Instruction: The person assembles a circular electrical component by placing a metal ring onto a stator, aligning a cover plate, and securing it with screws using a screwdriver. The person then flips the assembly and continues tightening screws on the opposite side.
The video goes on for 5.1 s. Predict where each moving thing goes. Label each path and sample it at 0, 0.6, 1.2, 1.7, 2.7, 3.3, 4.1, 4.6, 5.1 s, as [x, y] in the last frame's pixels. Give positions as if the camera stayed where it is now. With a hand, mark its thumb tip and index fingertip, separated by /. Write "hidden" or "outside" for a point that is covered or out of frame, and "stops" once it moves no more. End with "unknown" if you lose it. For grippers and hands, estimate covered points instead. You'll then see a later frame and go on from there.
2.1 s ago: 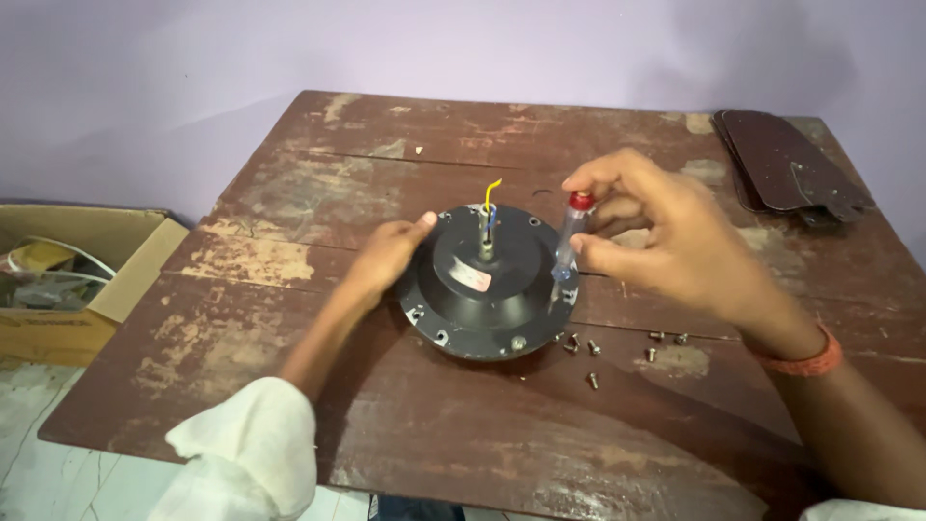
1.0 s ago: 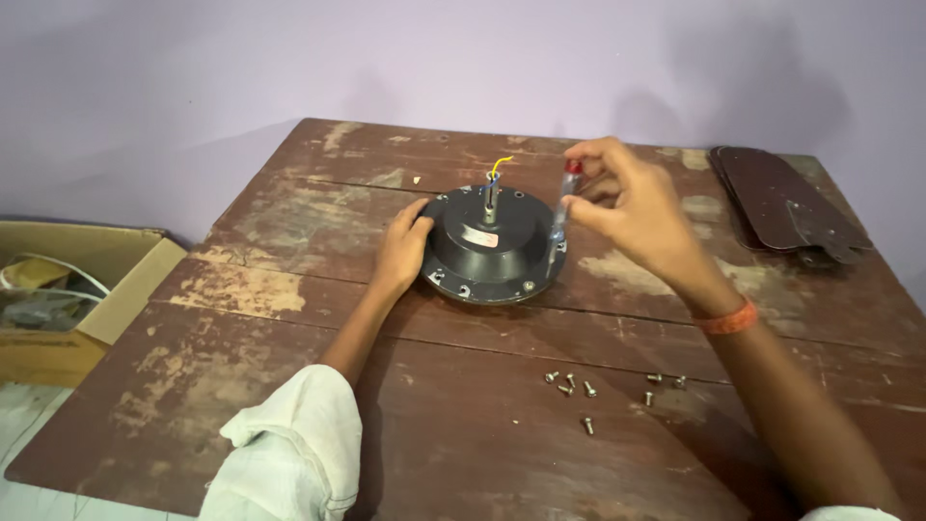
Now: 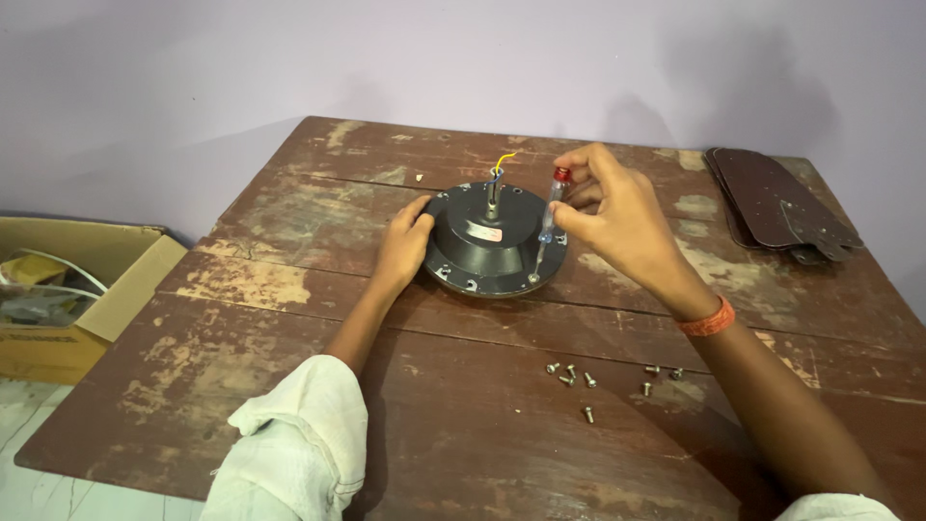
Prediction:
right hand: [553, 209]/[560, 166] [567, 179]/[567, 168] [566, 182]/[566, 167] [571, 183]/[579, 177] [566, 178]/[573, 168] [568, 180]/[572, 173] [571, 184]/[573, 179] [574, 183]/[576, 176] [577, 181]/[571, 168]

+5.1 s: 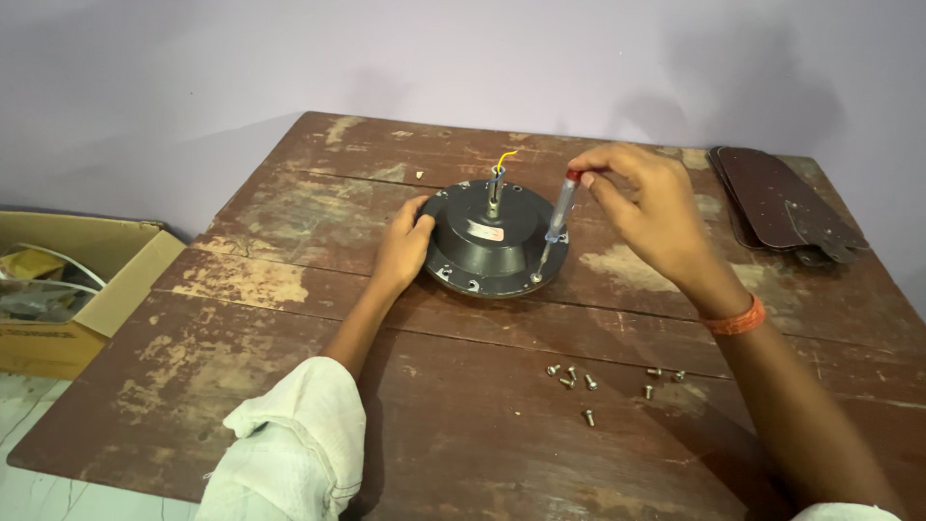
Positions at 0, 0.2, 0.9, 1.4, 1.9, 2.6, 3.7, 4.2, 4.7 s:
right hand: [578, 181]/[572, 168] [580, 181]/[578, 175] [579, 181]/[588, 171] [579, 181]/[586, 179] [582, 181]/[586, 180] [577, 183]/[585, 182] [579, 186]/[584, 178] [571, 186]/[578, 172] [579, 179]/[578, 172]

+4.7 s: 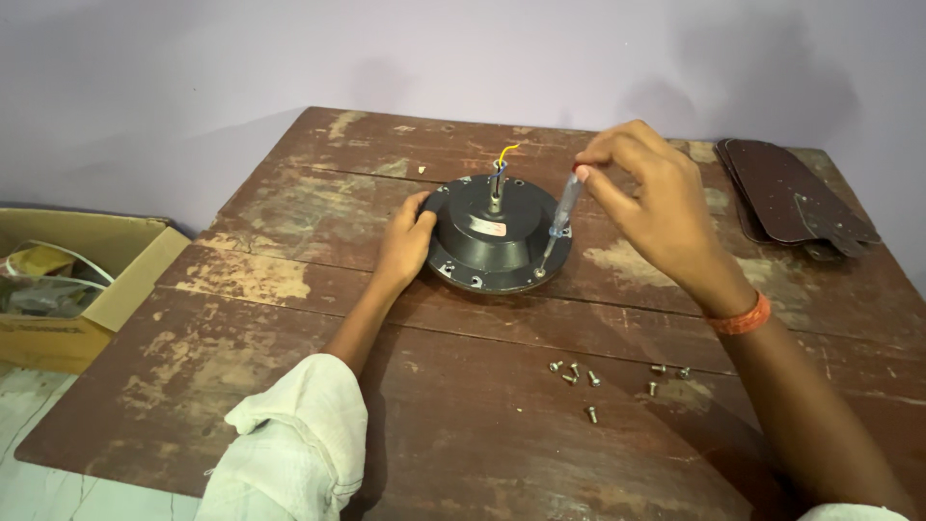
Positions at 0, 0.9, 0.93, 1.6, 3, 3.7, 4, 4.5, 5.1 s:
right hand: [584, 175]/[583, 167] [587, 176]/[589, 168] [585, 177]/[590, 168] [585, 172]/[585, 164] [587, 173]/[590, 171] [586, 178]/[594, 176] stops

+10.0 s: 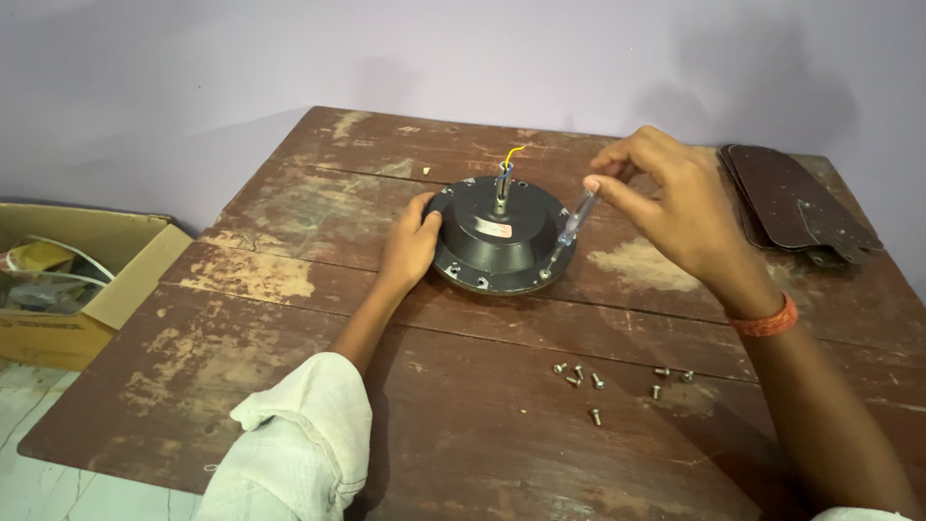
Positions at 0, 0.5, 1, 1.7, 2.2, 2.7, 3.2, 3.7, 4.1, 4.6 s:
right hand: [595, 182]/[597, 178] [592, 185]/[596, 183] [596, 184]/[597, 179] [597, 179]/[596, 176] [585, 185]/[590, 175] [589, 183]/[592, 176] [590, 185]/[585, 169] [590, 185]/[589, 177] [586, 187]/[574, 167] [582, 188]/[589, 174]

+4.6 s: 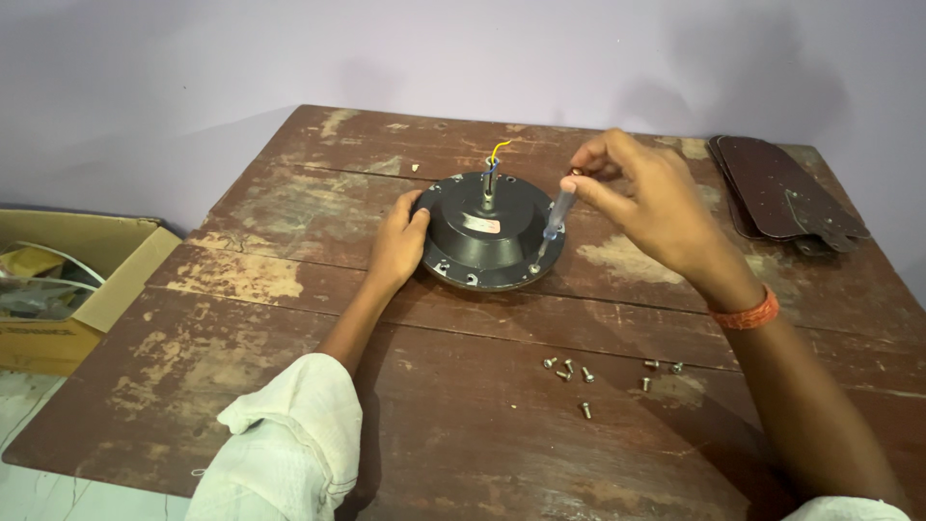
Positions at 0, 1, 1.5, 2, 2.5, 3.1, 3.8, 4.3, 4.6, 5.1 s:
right hand: [569, 184]/[576, 171] [578, 175]/[569, 161] [585, 176]/[576, 164] [589, 175]/[582, 165] [589, 175]/[587, 172] [586, 181]/[581, 170] [595, 175]/[577, 169] [590, 172]/[576, 159] [584, 173]/[584, 165] [579, 175]/[576, 163]

